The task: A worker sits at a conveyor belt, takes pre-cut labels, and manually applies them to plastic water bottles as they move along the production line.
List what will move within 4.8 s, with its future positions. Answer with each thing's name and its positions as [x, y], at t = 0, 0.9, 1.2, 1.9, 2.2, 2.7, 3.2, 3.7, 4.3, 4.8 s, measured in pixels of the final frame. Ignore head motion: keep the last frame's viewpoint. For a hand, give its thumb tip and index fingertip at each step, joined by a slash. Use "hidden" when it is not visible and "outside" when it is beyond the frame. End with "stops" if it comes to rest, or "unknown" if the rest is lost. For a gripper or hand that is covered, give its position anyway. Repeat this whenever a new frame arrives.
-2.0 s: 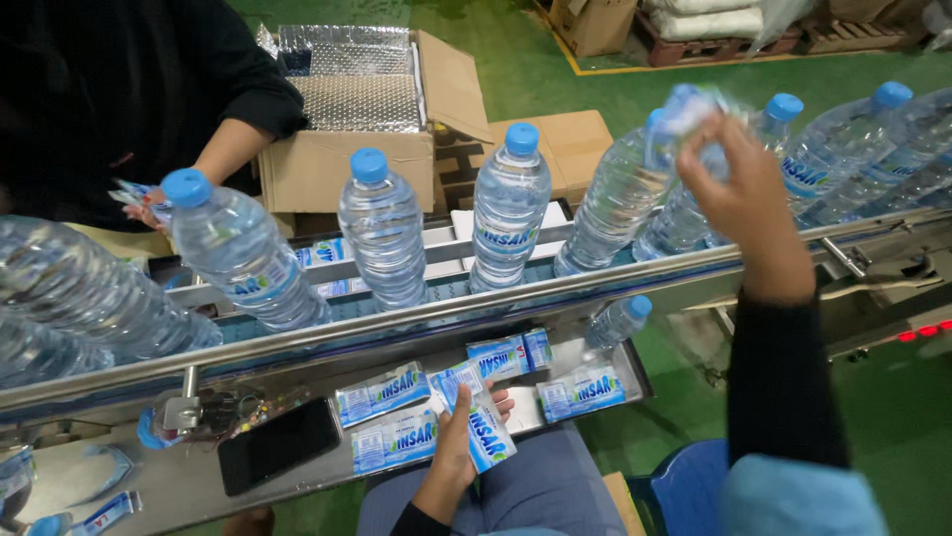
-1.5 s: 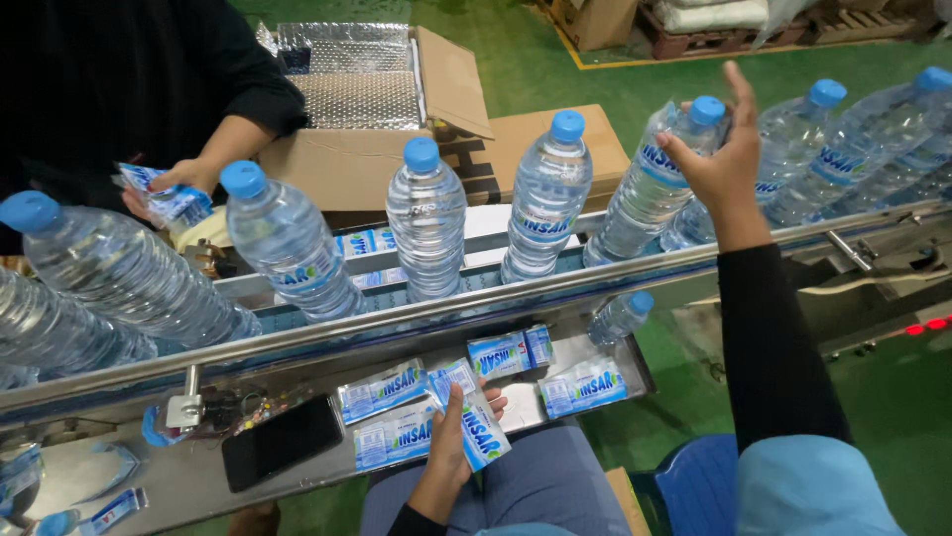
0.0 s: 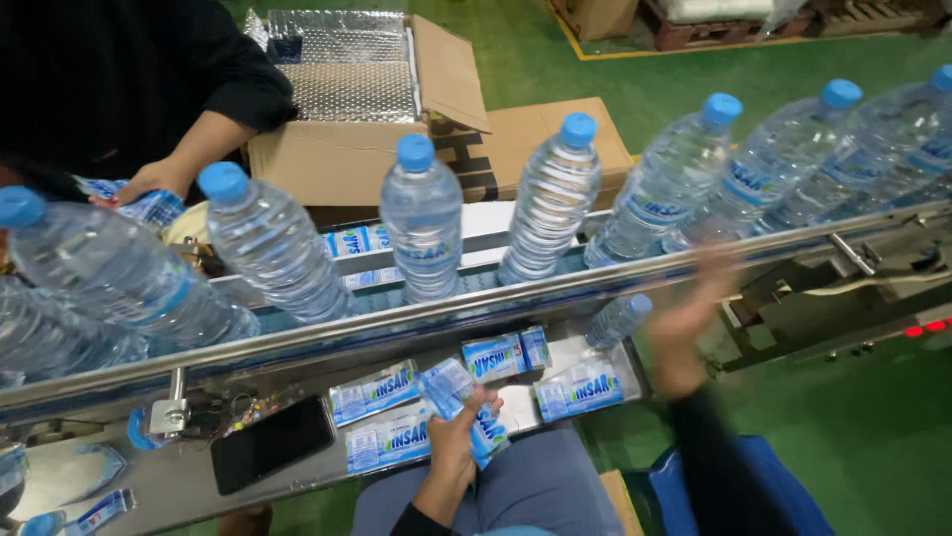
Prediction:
blue INSAR sleeve label: [449, 386] [651, 139] [650, 185] [691, 210] stops
blue INSAR sleeve label: hidden hidden hidden hidden [439, 392] [585, 151] [560, 154] [606, 183] [654, 199] [861, 192]
left hand: [482, 395]/[481, 397] [454, 394]/[482, 388] [448, 398]/[477, 391] [480, 408]/[478, 391] [479, 398]/[454, 405] [447, 398]/[482, 394] [441, 398]/[477, 394] [437, 401]/[474, 397] [443, 398]/[475, 397] [470, 407]/[472, 399]
right hand: [653, 290]/[702, 255] [657, 112]/[671, 106] [657, 171]/[776, 80] [671, 227]/[777, 200] [486, 412]/[486, 388] [620, 181]/[627, 179] [582, 123]/[588, 108] [608, 177]/[694, 101] [633, 199]/[718, 135] [531, 364]/[580, 307]

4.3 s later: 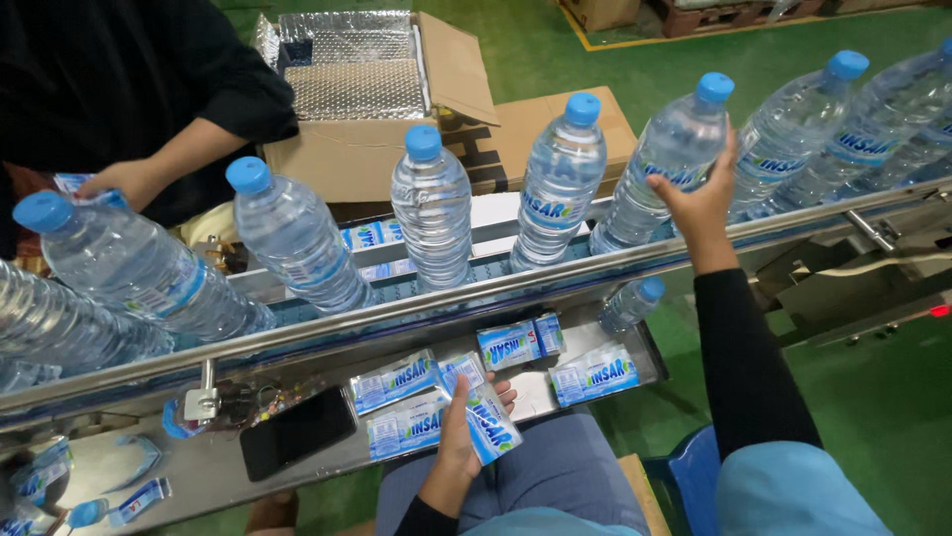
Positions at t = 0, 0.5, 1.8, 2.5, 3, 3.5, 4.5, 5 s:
stack of blue INSAR labels: [482, 409] [480, 406] [468, 412] [469, 413] [473, 414] [471, 412] [471, 416] [459, 418]
blue INSAR sleeve label: [669, 171] [867, 145] [867, 145] [867, 145] [867, 145] [867, 145] hidden hidden
blue INSAR sleeve label: hidden [455, 378] [663, 60] [680, 144] [705, 158] [682, 190] stops
blue INSAR sleeve label: hidden hidden hidden hidden hidden hidden [415, 144] [462, 206]
left hand: [464, 385]/[495, 384] [491, 393]/[492, 386] [447, 393]/[474, 389] [442, 394]/[473, 389] [452, 392]/[482, 391] [482, 400]/[478, 383] [451, 397]/[482, 388] [438, 402]/[469, 392]
right hand: [648, 183]/[731, 116] [551, 348]/[597, 290] [728, 98]/[704, 78] [655, 137]/[697, 64] [666, 164]/[743, 62] [695, 169]/[827, 95] [465, 162]/[470, 154] [481, 212]/[534, 112]

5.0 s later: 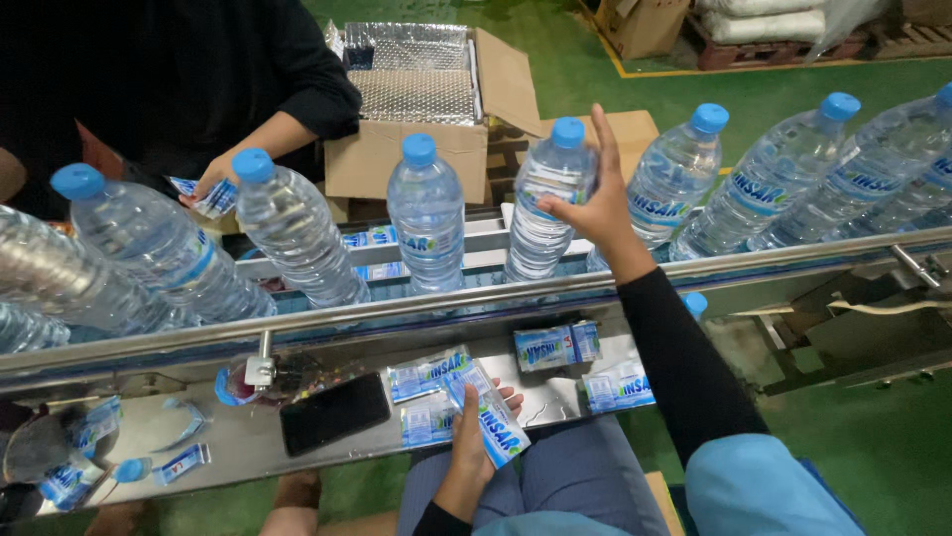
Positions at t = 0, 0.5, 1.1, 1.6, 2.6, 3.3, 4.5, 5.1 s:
stack of blue INSAR labels: [488, 414] [490, 415] [495, 421] [477, 471] [474, 433] [471, 437] [496, 443] [469, 434]
blue INSAR sleeve label: [547, 191] [597, 198] [771, 189] stops
blue INSAR sleeve label: hidden hidden [477, 389] [464, 432] [567, 119] [610, 177] [628, 205] [628, 205]
blue INSAR sleeve label: hidden hidden hidden hidden hidden hidden [471, 398] [430, 161]
left hand: [470, 395]/[498, 390] [493, 403]/[500, 390] [508, 402]/[507, 401] [499, 456]/[490, 450] [458, 408]/[483, 405] [465, 417]/[482, 411] [480, 410]/[487, 405] [450, 414]/[482, 406]
right hand: [540, 208]/[599, 119] [572, 206]/[646, 137] [515, 407]/[556, 344] [495, 474]/[494, 452] [530, 145]/[536, 135] [567, 201]/[622, 115] [507, 394]/[511, 394] [480, 134]/[489, 121]

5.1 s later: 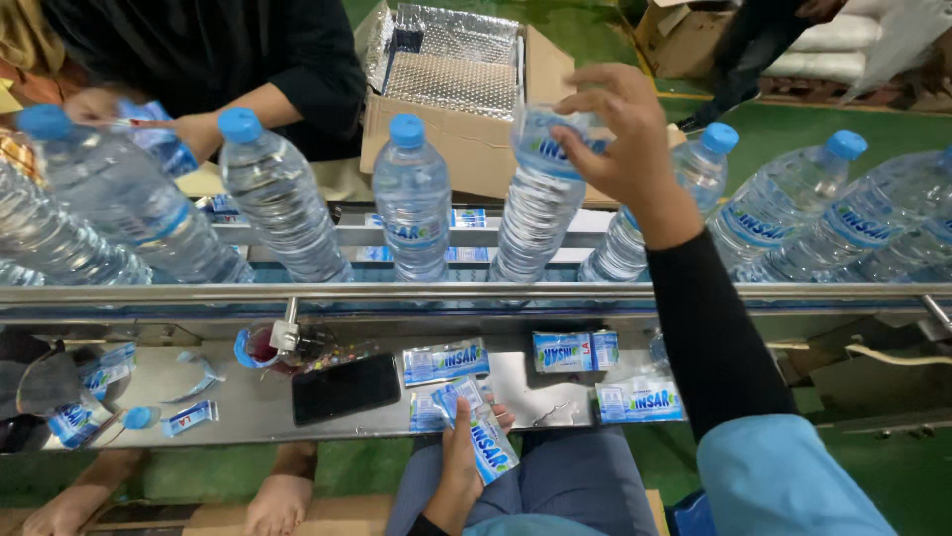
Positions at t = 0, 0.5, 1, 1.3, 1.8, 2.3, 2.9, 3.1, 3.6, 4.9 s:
stack of blue INSAR labels: [479, 432] [482, 434] [483, 435] [483, 430] [514, 445] [506, 448] [495, 445] [491, 446] [495, 451] [482, 438]
blue INSAR sleeve label: [553, 144] [582, 200] [649, 209] [675, 230] stops
blue INSAR sleeve label: hidden hidden hidden hidden [497, 397] [530, 294] [542, 173] [558, 202] [611, 205] [889, 219]
left hand: [463, 409]/[493, 405] [468, 410]/[496, 410] [481, 409]/[499, 409] [493, 418]/[489, 397] [513, 414]/[508, 404] [487, 415]/[528, 419] [471, 414]/[511, 416] [469, 417]/[508, 418] [491, 423]/[514, 424] [469, 418]/[495, 415]
right hand: [553, 131]/[563, 119] [589, 210]/[657, 130] [611, 226]/[702, 169] [639, 250]/[732, 198] [524, 418]/[525, 399] [559, 309]/[564, 312] [532, 172]/[553, 113] [551, 198]/[626, 120] [574, 221]/[677, 146] [558, 283]/[558, 294]

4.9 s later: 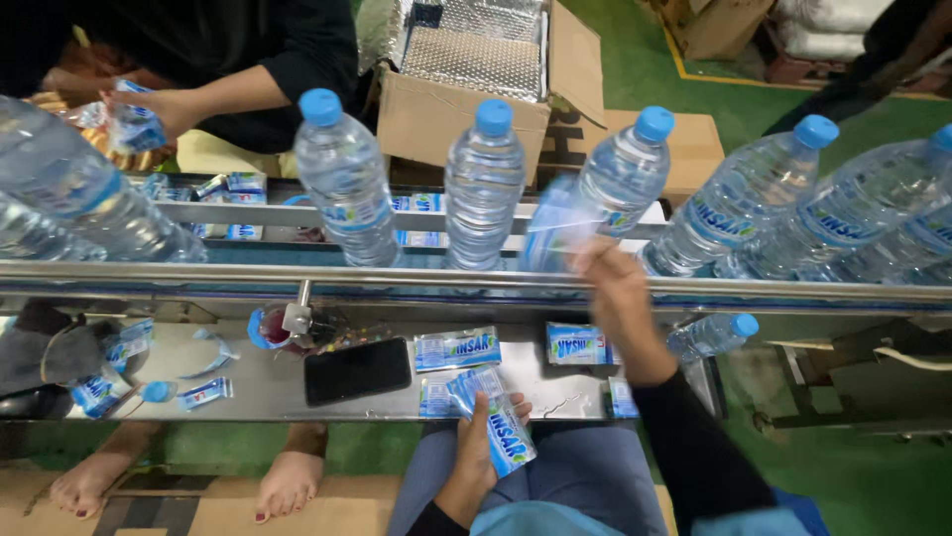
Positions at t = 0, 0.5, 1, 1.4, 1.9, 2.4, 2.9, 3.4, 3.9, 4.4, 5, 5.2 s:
stack of blue INSAR labels: [495, 423] [482, 421] [484, 422] [489, 423] [492, 423] [502, 376] [494, 374] [497, 375] [550, 386] [523, 358] [524, 369] [525, 369]
blue INSAR sleeve label: [562, 231] [550, 130] [599, 182] [644, 193] [883, 227] stops
left hand: [483, 402]/[508, 400] [459, 400]/[493, 392] [463, 400]/[496, 395] [473, 401]/[499, 397] [503, 414]/[502, 398] [511, 366]/[507, 359] [505, 363]/[504, 362] [497, 356]/[493, 364] [555, 420]/[595, 398] [612, 459]/[631, 491] [624, 491]/[621, 422] [631, 459]/[610, 386]
right hand: [581, 270]/[581, 282] [553, 115]/[557, 70] [593, 198]/[622, 114] [583, 217]/[673, 140] [645, 291]/[751, 253] [533, 364]/[526, 353] [517, 374]/[512, 367] [513, 374]/[516, 362] [539, 374]/[540, 374] [537, 377]/[544, 380] [544, 371]/[547, 377] [543, 372]/[546, 377]

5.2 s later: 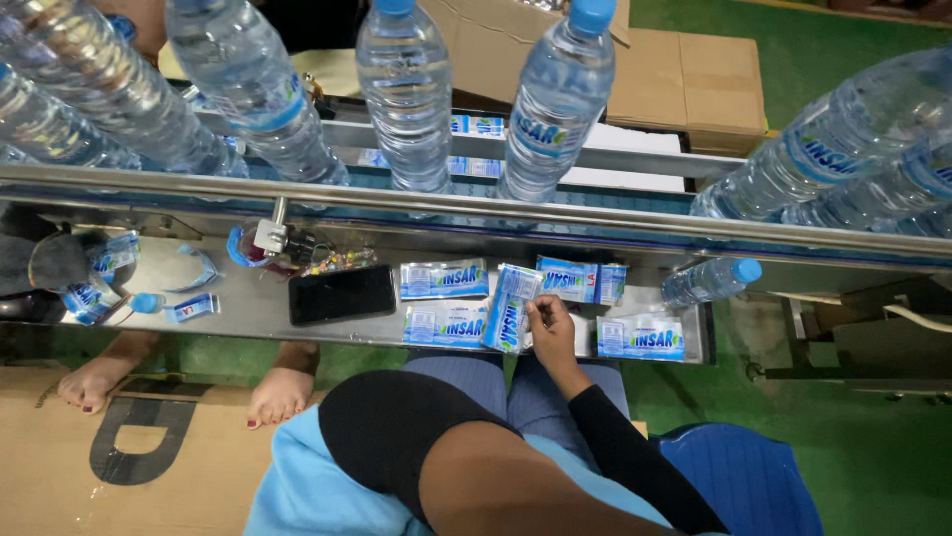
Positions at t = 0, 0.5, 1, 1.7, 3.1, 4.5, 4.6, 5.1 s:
stack of blue INSAR labels: [512, 308] [513, 307] [519, 305] [515, 322] [496, 323] [505, 341] [504, 347] [509, 334]
blue INSAR sleeve label: hidden hidden hidden [525, 304] [822, 22] [877, 144] stops
blue INSAR sleeve label: hidden hidden hidden hidden hidden [480, 280] [480, 287] [676, 144]
left hand: [604, 403]/[594, 330] [591, 336]/[561, 263] unknown
right hand: [530, 313]/[533, 318] [534, 314]/[537, 318] [542, 315]/[544, 319] [543, 307]/[547, 305] [783, 42]/[792, 38] [613, 275]/[689, 231] [518, 330]/[558, 271] [702, 175]/[709, 183]

